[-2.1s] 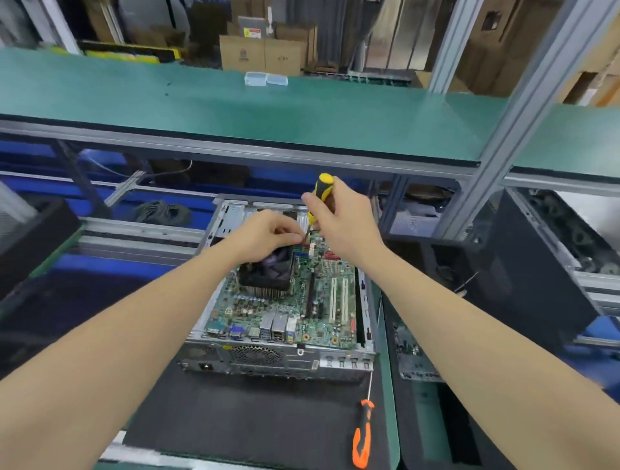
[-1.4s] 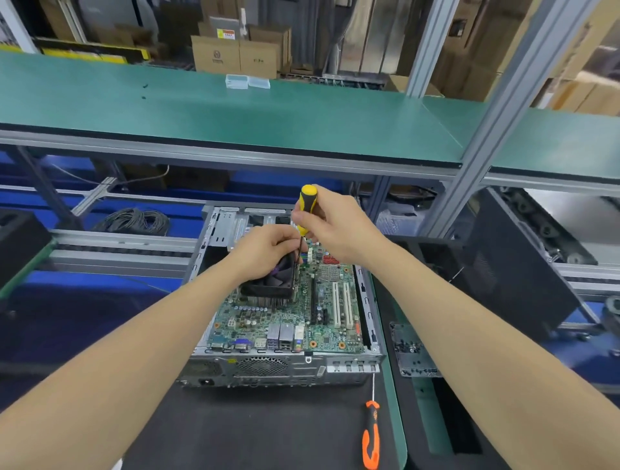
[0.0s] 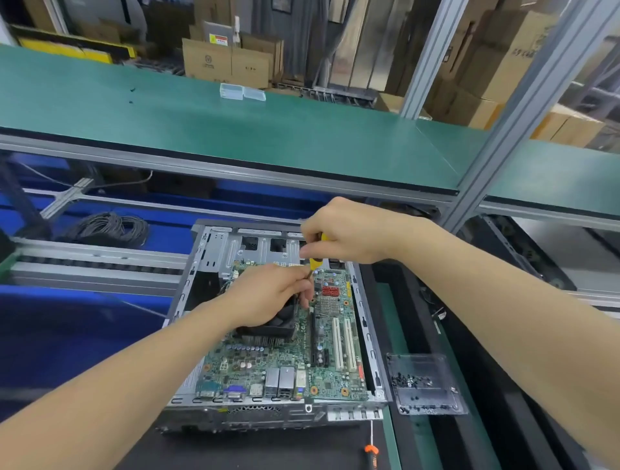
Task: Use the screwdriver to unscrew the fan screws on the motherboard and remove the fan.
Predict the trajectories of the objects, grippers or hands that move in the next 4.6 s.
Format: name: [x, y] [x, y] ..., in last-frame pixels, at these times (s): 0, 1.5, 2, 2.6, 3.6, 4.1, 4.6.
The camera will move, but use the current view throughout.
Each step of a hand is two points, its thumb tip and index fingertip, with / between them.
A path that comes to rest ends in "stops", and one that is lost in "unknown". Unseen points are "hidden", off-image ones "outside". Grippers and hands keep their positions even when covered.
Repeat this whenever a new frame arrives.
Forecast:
yellow and black screwdriver: [316, 258] [300, 263] [301, 256] [296, 250] [292, 248] [297, 253] [301, 250]
left hand: [307, 277]/[308, 294] [300, 275]/[303, 295] [309, 286]/[296, 293] [299, 283]/[289, 306] [300, 282]/[283, 306] [299, 274]/[299, 292] [301, 276]/[300, 292]
right hand: [301, 249]/[324, 251] [289, 238]/[303, 242] [278, 225]/[307, 231] [287, 266]/[301, 247] [289, 254]/[299, 237] [274, 223]/[311, 234] [289, 253]/[301, 248]

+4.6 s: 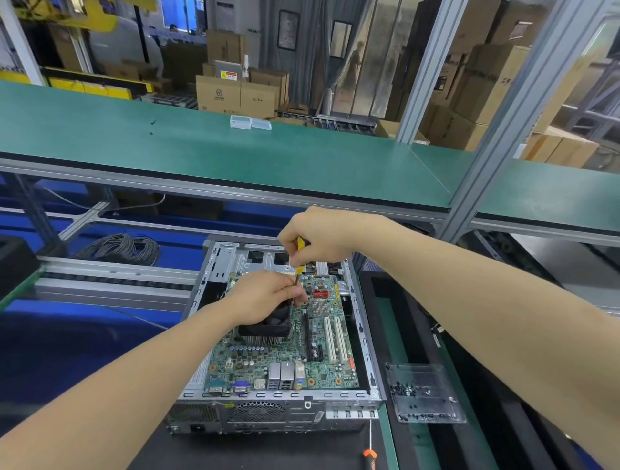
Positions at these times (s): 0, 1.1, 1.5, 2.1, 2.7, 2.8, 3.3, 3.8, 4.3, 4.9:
right hand: [290, 261]/[301, 257] [292, 266]/[300, 258] [280, 263]/[297, 247] [285, 260]/[299, 252] [277, 244]/[311, 252] [284, 249]/[307, 255] [313, 272]/[315, 260] [290, 248]/[315, 260] [311, 266]/[308, 259] [288, 264]/[302, 254]

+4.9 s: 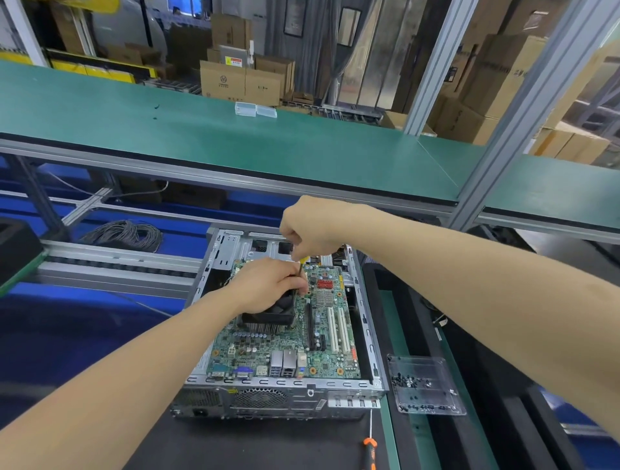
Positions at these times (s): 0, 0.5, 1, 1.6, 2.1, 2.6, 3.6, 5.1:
yellow and black screwdriver: [303, 258] [311, 248] [309, 249] [309, 252] [300, 254] [314, 254] [304, 260] [305, 239]
left hand: [303, 277]/[301, 293] [301, 273]/[299, 290] [303, 276]/[301, 289] [303, 274]/[301, 290] [303, 276]/[300, 292] [306, 273]/[300, 290] [303, 272]/[301, 289] [286, 257]/[298, 262]
right hand: [293, 253]/[308, 243] [283, 237]/[325, 237] [302, 253]/[314, 246] [294, 243]/[323, 245] [299, 258]/[305, 245] [300, 256]/[332, 258] [304, 258]/[326, 247] [297, 251]/[309, 234]

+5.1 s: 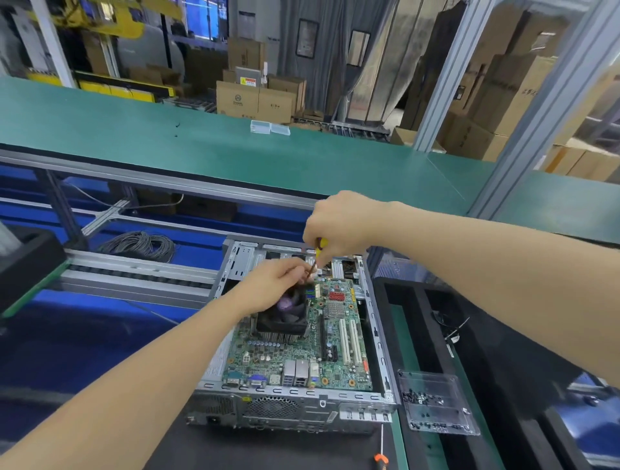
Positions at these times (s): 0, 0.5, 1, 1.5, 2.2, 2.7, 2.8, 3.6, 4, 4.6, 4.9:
yellow and black screwdriver: [319, 252] hidden hidden hidden [264, 282] hidden hidden hidden [240, 288] hidden hidden
left hand: [300, 269]/[311, 275] [243, 311]/[251, 297] [255, 324]/[252, 318] [257, 299]/[265, 301] [270, 327]/[279, 298] [261, 321]/[271, 286] [255, 311]/[268, 291] [258, 294]/[267, 296] [255, 295]/[263, 304] [253, 298]/[258, 309] [257, 295]/[267, 305]
right hand: [312, 264]/[323, 247] [255, 273]/[270, 264] [249, 287]/[262, 274] [239, 283]/[255, 273] [250, 280]/[279, 280] [261, 292]/[262, 277] [250, 289]/[250, 277] [227, 229]/[250, 257] [202, 247]/[240, 257] [206, 239]/[242, 264] [223, 228]/[256, 255]

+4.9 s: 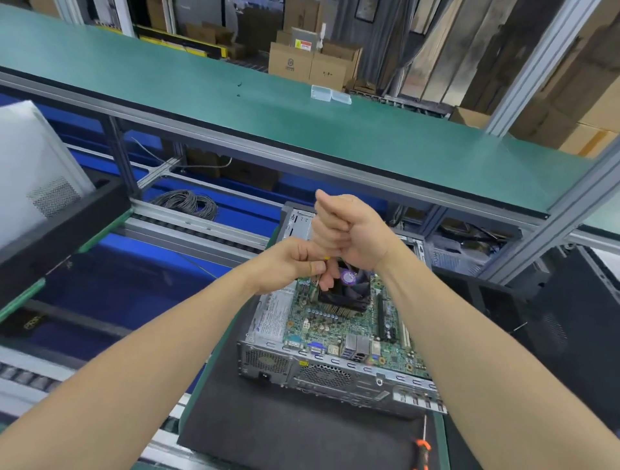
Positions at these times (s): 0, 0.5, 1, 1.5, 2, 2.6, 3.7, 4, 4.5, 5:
yellow and black screwdriver: hidden hidden [328, 241] [328, 239] [329, 237] [421, 255] [406, 264] stops
left hand: [326, 266]/[337, 277] [323, 270]/[329, 278] [323, 265]/[331, 276] [319, 269]/[327, 275] [324, 263]/[332, 266] [366, 320]/[366, 267] [392, 297]/[401, 268] [396, 285]/[392, 295] [386, 289]/[387, 299] [382, 288]/[388, 303]
right hand: [310, 193]/[341, 225] [305, 201]/[321, 236] [324, 179]/[320, 216] [288, 189]/[315, 232] [305, 195]/[317, 219] [417, 219]/[430, 250] [383, 255]/[395, 264] [388, 238]/[411, 252] [389, 261]/[413, 259] [397, 270]/[404, 264]

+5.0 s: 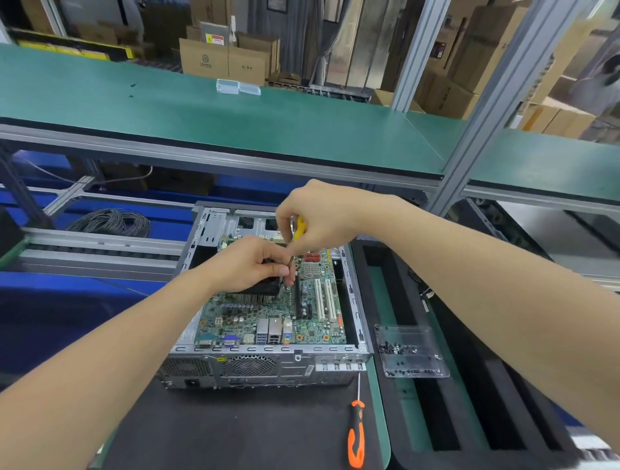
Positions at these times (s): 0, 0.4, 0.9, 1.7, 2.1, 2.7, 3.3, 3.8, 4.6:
yellow and black screwdriver: [297, 237] [295, 251] [293, 250] [298, 220] [260, 227] [254, 247] [252, 246] [251, 247] [243, 253]
green motherboard with black fan: [272, 292] [272, 292] [272, 292] [265, 294] [233, 300] [230, 299] stops
left hand: [288, 268]/[292, 280] [289, 294]/[293, 280] [283, 293]/[292, 279] [289, 291]/[282, 257] [256, 300]/[254, 263] [243, 309]/[249, 280] [242, 312]/[241, 286] [249, 282]/[253, 279] [246, 302]/[247, 283]
right hand: [287, 247]/[295, 240] [286, 245]/[310, 245] [295, 259]/[305, 245] [294, 230]/[312, 212] [256, 238]/[276, 220] [247, 261]/[270, 243] [247, 258]/[266, 241] [250, 262]/[259, 245] [236, 241]/[264, 244]

